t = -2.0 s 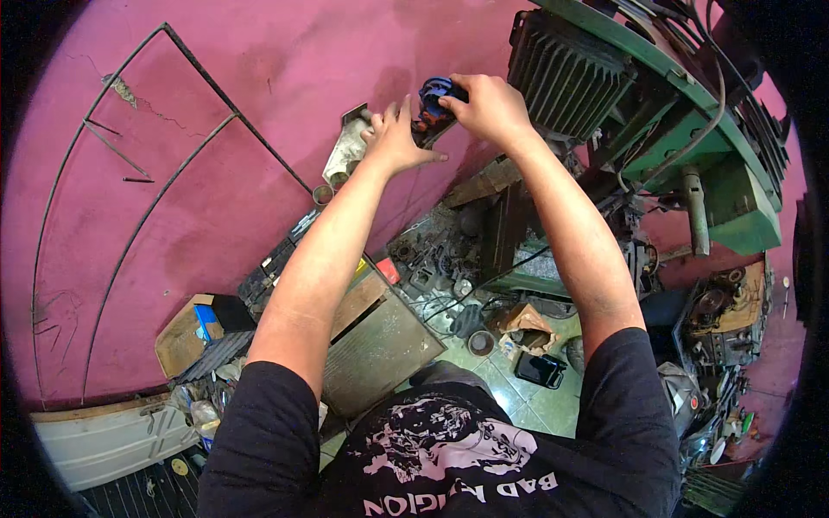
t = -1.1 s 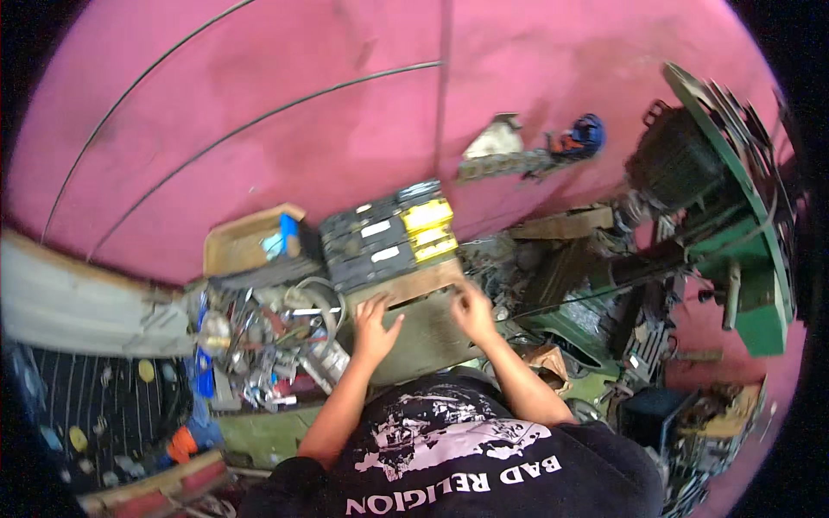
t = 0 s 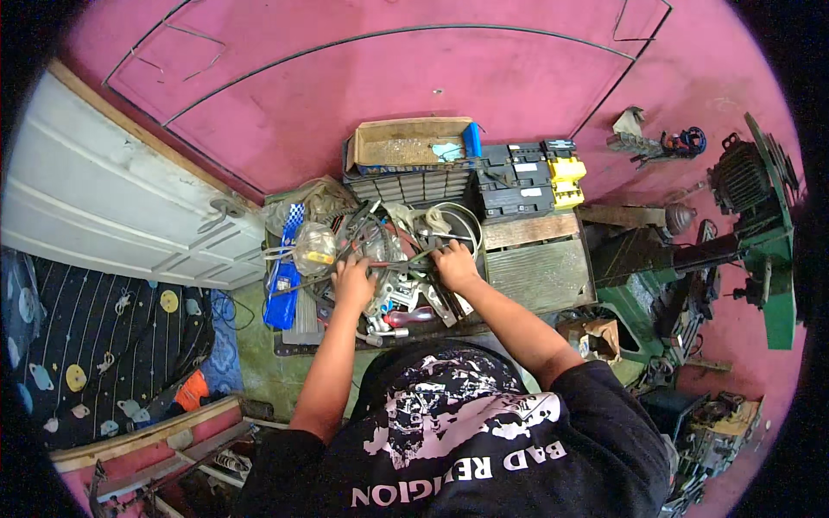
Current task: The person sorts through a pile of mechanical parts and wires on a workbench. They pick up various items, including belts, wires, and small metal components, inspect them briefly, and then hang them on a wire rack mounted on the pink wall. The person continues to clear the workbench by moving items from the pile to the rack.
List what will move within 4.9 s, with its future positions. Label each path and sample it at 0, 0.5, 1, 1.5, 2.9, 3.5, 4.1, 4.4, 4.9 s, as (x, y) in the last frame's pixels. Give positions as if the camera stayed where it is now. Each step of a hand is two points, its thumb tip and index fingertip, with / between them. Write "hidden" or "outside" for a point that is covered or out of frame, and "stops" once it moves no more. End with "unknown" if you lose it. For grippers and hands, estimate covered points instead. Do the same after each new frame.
dark slim T-handle wrench: (404, 263) (423, 251) (423, 234) (426, 263) (624, 209) (649, 172) (666, 143) stops
left hand: (375, 278)/(369, 260) (383, 244)/(382, 259) (377, 230)/(378, 240) (398, 259)/(391, 259) (635, 213)/(644, 206) (684, 178)/(687, 169) (665, 154)/(667, 141) (548, 264)/(542, 256) (400, 315)/(398, 312)
right hand: (441, 264)/(438, 256) (454, 247)/(454, 247) (459, 239)/(455, 227) (456, 265)/(456, 255) (623, 214)/(629, 199) (661, 154)/(662, 151) (669, 176)/(671, 172) (573, 273)/(571, 263) (473, 273)/(468, 265)

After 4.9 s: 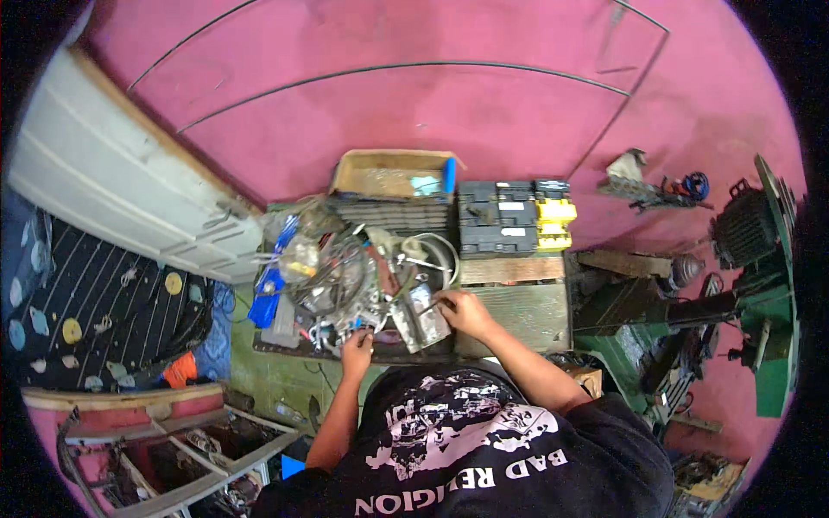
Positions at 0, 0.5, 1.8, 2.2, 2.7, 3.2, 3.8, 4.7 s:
wrench with chrome socket end: (339, 243) (340, 258) (514, 279) (683, 200) (689, 171) (678, 175) (688, 185) (688, 185)
left hand: (370, 334)/(370, 331) (318, 295)/(309, 284) (501, 282)/(509, 276) (661, 194)/(667, 194) (672, 174)/(677, 169) (661, 182)/(662, 177) (613, 242)/(617, 227) (351, 342)/(345, 330)
right hand: (441, 305)/(438, 297) (365, 267)/(360, 251) (521, 295)/(526, 276) (685, 213)/(693, 203) (694, 174)/(699, 177) (682, 178)/(687, 181) (679, 207)/(687, 204) (416, 326)/(417, 307)

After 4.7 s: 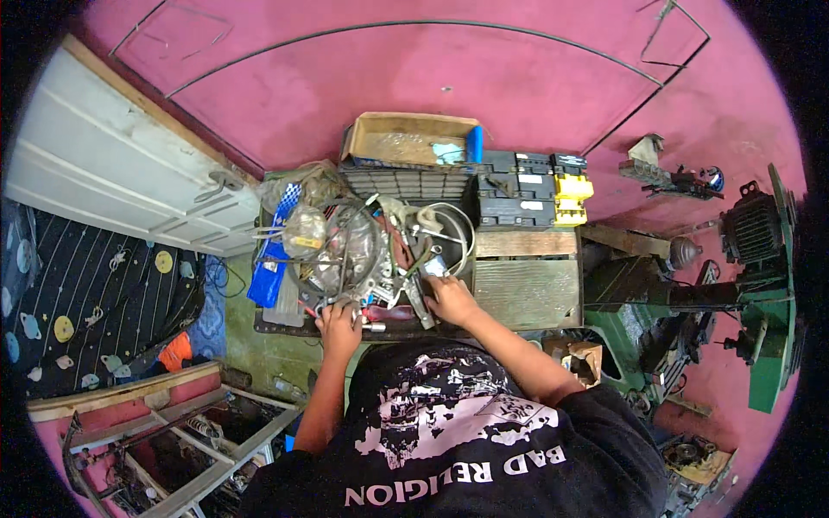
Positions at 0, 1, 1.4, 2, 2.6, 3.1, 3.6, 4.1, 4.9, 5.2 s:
curved-jaw metal holding tool: (417, 285) (431, 270) (450, 281) (611, 181) (539, 282) (563, 283) (528, 277) (679, 205) (677, 168) (672, 172)
translucent plastic sleeve: (394, 214) (403, 219) (421, 229) (596, 254) (560, 260) (490, 246) (491, 258) (491, 272) stops
left hand: (360, 319)/(354, 305) (429, 255)/(437, 266) (442, 257)/(450, 274) (636, 225)/(637, 199) (548, 302)/(548, 279) (565, 301)/(565, 275) (549, 295)/(551, 275) (675, 226)/(677, 199) (672, 183)/(667, 165) (660, 190)/(662, 161)
right hand: (429, 300)/(430, 279) (437, 292)/(445, 268) (471, 325)/(477, 308) (609, 231)/(615, 214) (564, 276)/(562, 268) (507, 289)/(501, 282) (520, 289)/(517, 264) (657, 226)/(669, 211) (669, 184)/(672, 176) (645, 228)/(649, 220)

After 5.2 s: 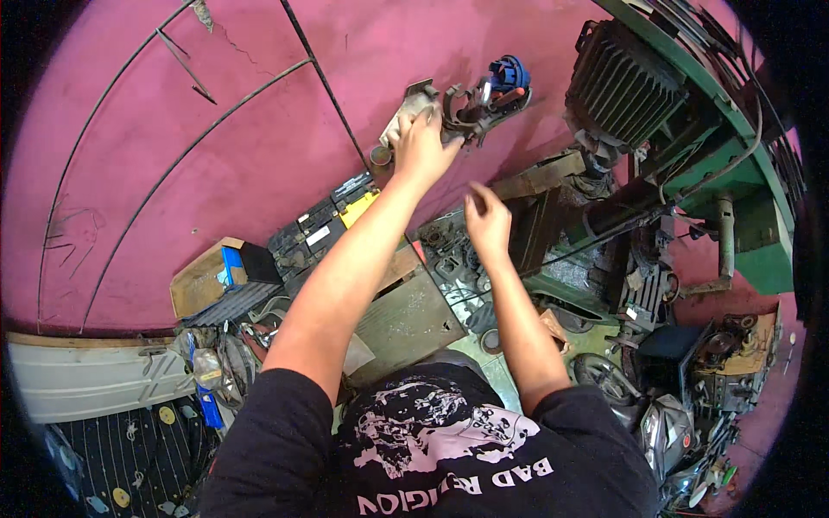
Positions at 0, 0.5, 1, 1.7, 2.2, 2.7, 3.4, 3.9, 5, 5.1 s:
flat steel spanner: hidden hidden (297, 374) (297, 374) (302, 373) (298, 360) (419, 286) (455, 136) (454, 151) (454, 151)
left hand: (460, 143)/(443, 109) (352, 348)/(345, 338) (310, 395)/(298, 387) (298, 398)/(288, 382) (295, 384)/(287, 375) (304, 384)/(284, 356) (424, 301)/(414, 275) (454, 153)/(445, 131) (358, 334)/(346, 320) (336, 348)/(326, 337)
right hand: (470, 199)/(472, 185) (425, 327)/(423, 317) (351, 347)/(345, 335) (319, 371)/(315, 356) (299, 361)/(297, 357) (310, 368)/(308, 360) (426, 279)/(435, 265) (458, 132)/(466, 127) (435, 204)/(452, 186) (410, 250)/(418, 233)

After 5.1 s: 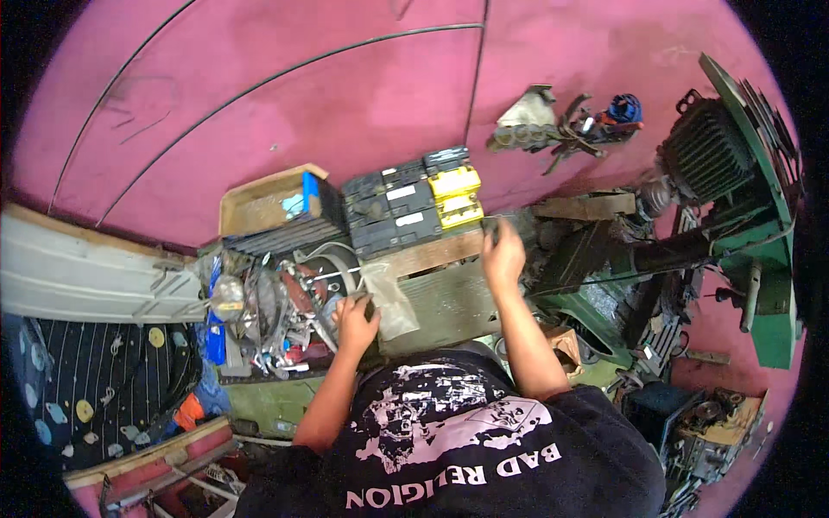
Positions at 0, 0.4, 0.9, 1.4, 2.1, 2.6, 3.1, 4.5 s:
T-handle wrench with shiny tip: hidden (331, 295) (318, 285) (359, 252) (557, 101) (561, 119) (555, 132) (555, 132)
left hand: (380, 311)/(372, 297) (329, 300)/(313, 281) (317, 291)/(311, 281) (368, 262)/(358, 237) (562, 110)/(557, 91) (558, 120)/(559, 111) (445, 254)/(443, 244) (256, 369)/(253, 364)
right hand: (487, 232)/(499, 218) (350, 306)/(341, 292) (330, 285)/(331, 280) (381, 250)/(376, 234) (560, 113)/(563, 103) (568, 121)/(571, 105) (475, 278)/(475, 269) (294, 331)/(285, 327)

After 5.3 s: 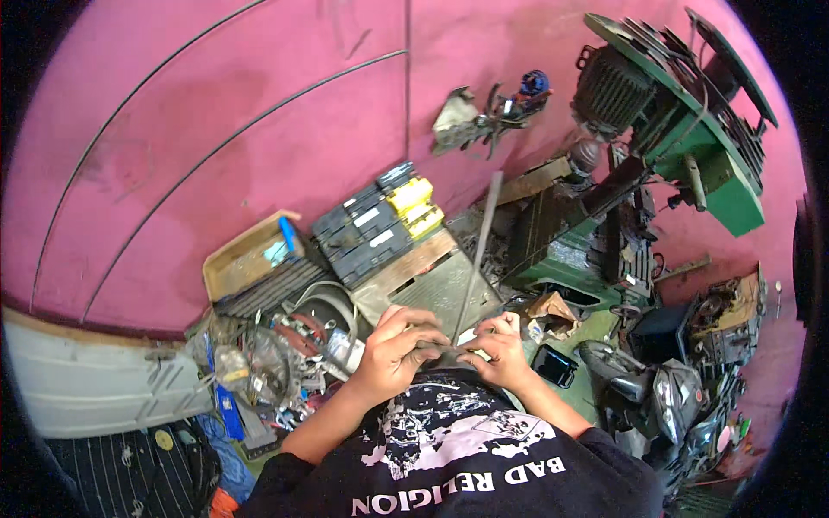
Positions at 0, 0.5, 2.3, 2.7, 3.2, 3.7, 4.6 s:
long steel T-handle wrench: (452, 350) (506, 241) (486, 86) (474, 122) stops
left hand: (439, 350)/(439, 340) (479, 232)/(472, 242) (447, 62)/(447, 74) (464, 122)/(438, 96) (388, 317)/(383, 306) (322, 418)/(306, 407) (307, 421)/(301, 418)
right hand: (461, 359)/(465, 348) (488, 276)/(490, 261) (506, 103)/(504, 98) (475, 157)/(472, 139) (438, 317)/(431, 294) (385, 345)/(386, 324) (371, 350)/(380, 345)

